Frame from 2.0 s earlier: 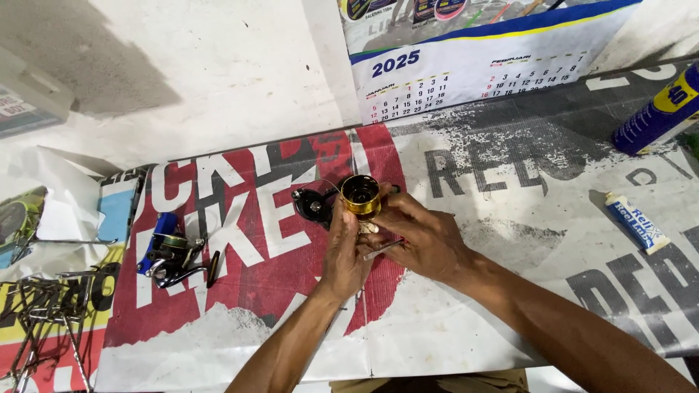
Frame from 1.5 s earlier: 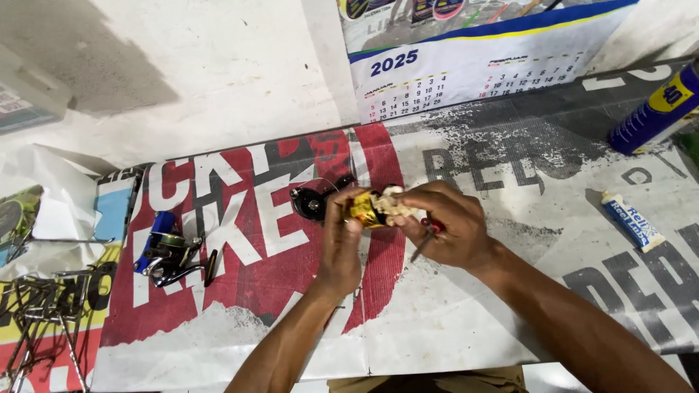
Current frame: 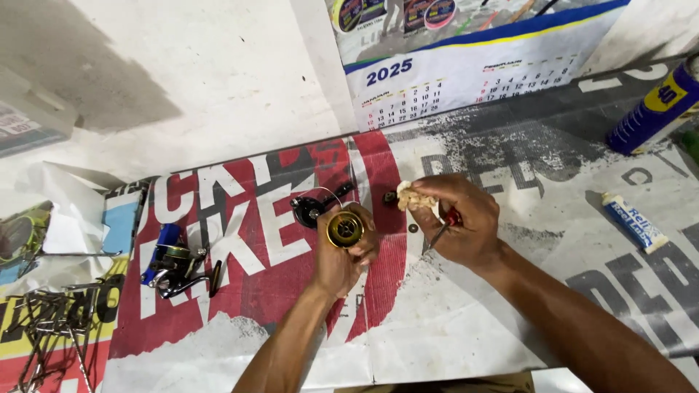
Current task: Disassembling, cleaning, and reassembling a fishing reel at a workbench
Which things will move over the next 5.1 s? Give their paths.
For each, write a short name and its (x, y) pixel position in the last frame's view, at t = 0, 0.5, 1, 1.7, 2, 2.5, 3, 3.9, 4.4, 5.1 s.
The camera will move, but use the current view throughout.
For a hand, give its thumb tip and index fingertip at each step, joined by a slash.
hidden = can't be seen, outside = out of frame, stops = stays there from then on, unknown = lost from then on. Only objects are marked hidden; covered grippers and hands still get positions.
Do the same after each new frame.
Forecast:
gold reel spool: (345, 228) (347, 224) (363, 229) (363, 234) (373, 249) (286, 234) (243, 205) (364, 287) (391, 213) (388, 212)
stained crumpled tissue wad: (414, 199) (388, 214) (390, 220) (414, 237) hidden hidden hidden hidden hidden hidden
red-handled screwdriver: (448, 223) (421, 246) (397, 259) (458, 198) (456, 202) (451, 209) (457, 174) (460, 181) stops
left hand: (337, 207)/(370, 227) (335, 204)/(365, 229) (334, 208)/(373, 211) (357, 258)/(344, 229) (363, 273)/(363, 233) (247, 253)/(281, 216) (209, 203)/(228, 188) (339, 271)/(357, 251) (270, 220)/(285, 211) (337, 241)/(311, 190)
right hand: (418, 202)/(417, 187) (404, 218)/(392, 217) (388, 233)/(374, 225) (418, 226)/(405, 231) (365, 263)/(361, 236) (440, 185)/(415, 182) (442, 179)/(443, 176) (371, 306)/(352, 265) (390, 233)/(385, 198) (386, 233)/(376, 191)

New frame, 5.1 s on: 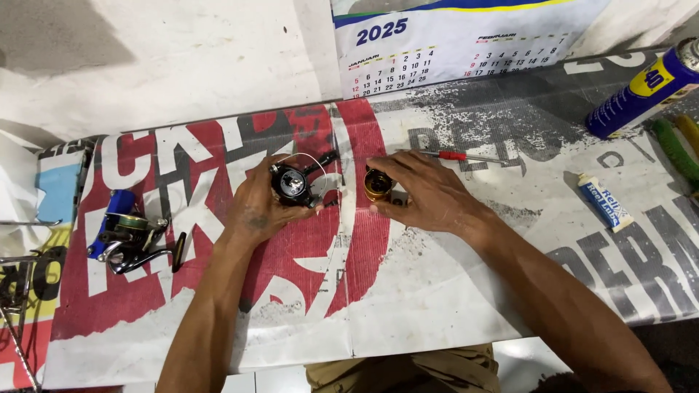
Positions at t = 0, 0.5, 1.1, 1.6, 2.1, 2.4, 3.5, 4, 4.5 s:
gold reel spool: (378, 183) (372, 192) (392, 190) (383, 170) (360, 158) (341, 157) (375, 189) (361, 179) (363, 176)
stained crumpled tissue wad: hidden hidden (233, 205) (288, 193) (346, 180) (388, 171) (613, 52) hidden hidden
left hand: (321, 213)/(294, 157) (317, 216)/(289, 169) (274, 244)/(227, 170) (409, 189)/(390, 141) (379, 176)/(374, 130) (344, 179)/(353, 137) (398, 219)/(375, 161) (387, 201)/(368, 152) (398, 197)/(366, 144)
right hand: (375, 206)/(366, 161) (377, 200)/(359, 176) (393, 199)/(395, 166) (394, 190)/(431, 142) (378, 187)/(378, 185) (399, 177)/(401, 168) (659, 92)/(678, 85) unknown

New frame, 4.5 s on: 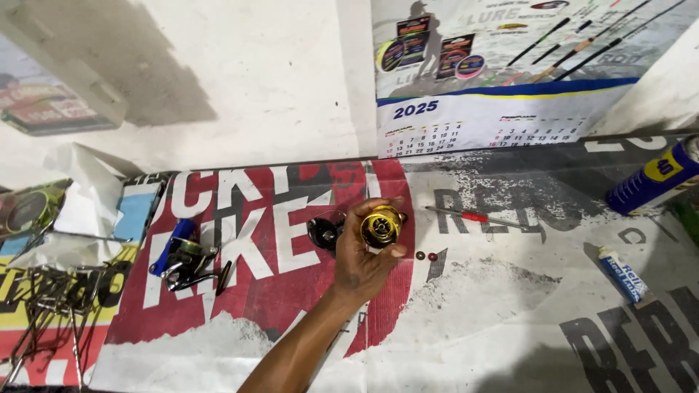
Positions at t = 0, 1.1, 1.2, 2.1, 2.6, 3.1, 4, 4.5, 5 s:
gold reel spool: (381, 227) (376, 232) (366, 233) (336, 235) (314, 194) (356, 190) (271, 150) (323, 167) (345, 169)
white tissue sheet: hidden (603, 182) (472, 203) (391, 214) (386, 218) (403, 246) (358, 204) (406, 223) (418, 247)
white tissue sheet: hidden hidden hidden hidden hidden hidden hidden outside (689, 208)
left hand: (408, 247)/(386, 200) (402, 255)/(371, 203) (394, 247)/(365, 209) (358, 251)/(353, 224) (310, 225)/(336, 175) (385, 198)/(365, 169) (258, 150)/(280, 134) (287, 169)/(334, 156) (305, 160)/(358, 159)
right hand: outside (586, 217)/(577, 208) (524, 223)/(522, 212) (402, 161)/(402, 156) (400, 166)/(389, 142) (388, 212)/(371, 173) (398, 175)/(386, 170) (690, 159)/(697, 162) unknown

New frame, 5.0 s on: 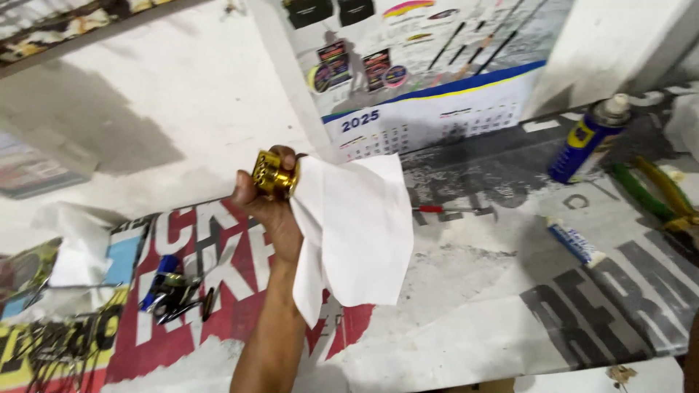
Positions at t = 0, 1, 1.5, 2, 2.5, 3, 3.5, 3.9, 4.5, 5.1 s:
gold reel spool: (276, 175) (243, 187) (234, 178) (233, 176) (237, 178) (256, 187) (275, 196) (266, 193) (260, 196) (271, 180)
white tissue sheet: (352, 231) (284, 173) (280, 190) (276, 191) (310, 203) (251, 174) (303, 197) (274, 156) (288, 179) (307, 161)
left hand: (238, 172)/(288, 165) (290, 204)/(258, 176) (197, 202)/(258, 157) (195, 210)/(254, 160) (169, 164)/(259, 160) (211, 167)/(269, 157) (289, 253)/(272, 182) (285, 257)/(259, 179) (202, 249)/(271, 169) (267, 211)/(281, 161)

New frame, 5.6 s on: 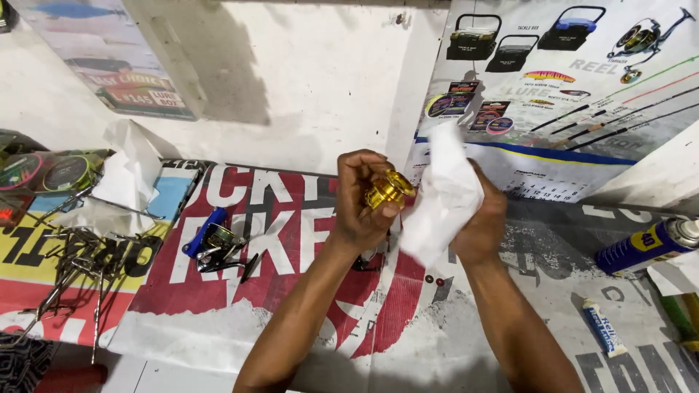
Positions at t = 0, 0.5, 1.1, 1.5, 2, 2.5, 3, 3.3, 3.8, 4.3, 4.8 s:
gold reel spool: (389, 191) (392, 198) (395, 206) (401, 199) (385, 198) (378, 193) (367, 191) (367, 194) (365, 199) (338, 188) (309, 229)
white tissue sheet: (441, 196) (411, 182) (410, 192) (415, 185) (422, 210) (400, 182) (391, 198) (396, 206) (430, 189) (448, 181) (451, 190)
left hand: (388, 211)/(378, 163) (411, 194)/(407, 160) (395, 216)/(407, 173) (409, 209)/(401, 150) (354, 190)/(371, 140) (361, 170)/(379, 135) (355, 189)/(358, 147) (360, 172)/(397, 140) (359, 174)/(408, 146) (312, 162)/(354, 177) (290, 222)/(306, 222)
right hand: (461, 196)/(451, 169) (418, 224)/(418, 201) (409, 216)/(407, 202) (417, 201)/(405, 195) (441, 181)/(411, 181) (388, 214)/(391, 198) (384, 214)/(387, 210) (394, 211)/(393, 200) (424, 200)/(424, 191) (440, 193)/(440, 181) (446, 193)/(451, 189)

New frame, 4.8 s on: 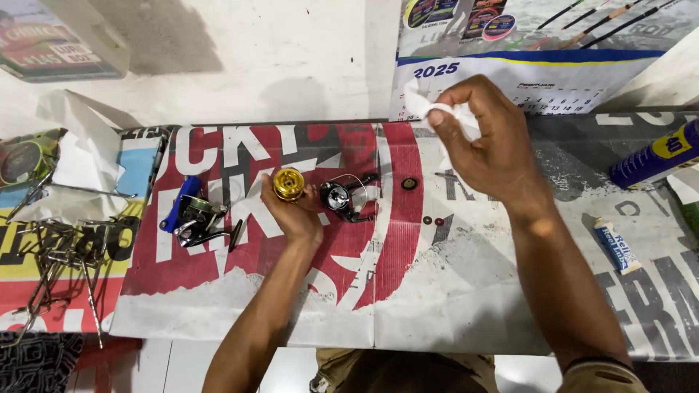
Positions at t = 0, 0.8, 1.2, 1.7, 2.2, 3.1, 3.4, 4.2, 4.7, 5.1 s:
gold reel spool: (288, 183) (321, 151) (275, 146) (272, 149) (299, 155) (325, 153) (308, 150) (368, 188) (403, 248) (408, 242)
red-handled screwdriver: (443, 174) (443, 174) (443, 174) (443, 174) (443, 174) (443, 174) (443, 174) (443, 174) (443, 174) (492, 183)
black reel body with wire bail: (337, 198) (338, 187) (303, 183) (303, 184) (322, 192) (348, 193) stops
white tissue sheet: (442, 112) (426, 184) (405, 185) (361, 186) (407, 169) (464, 169) (471, 150) (390, 196) (513, 176) (500, 189)
left hand: (265, 178)/(284, 175) (296, 133)/(321, 139) (248, 134)/(280, 146) (249, 141)/(279, 148) (276, 143)/(302, 144) (304, 141)/(325, 142) (281, 140)/(309, 139) (343, 165)/(374, 173) (407, 266)/(411, 222) (417, 257)/(425, 228)
right hand: (436, 118)/(441, 112) (421, 191)/(411, 180) (391, 194)/(397, 190) (354, 198)/(356, 195) (395, 175)/(390, 174) (445, 169)/(433, 161) (450, 155)/(446, 146) (403, 203)/(396, 194) (523, 159)/(520, 147) (488, 194)/(488, 187)

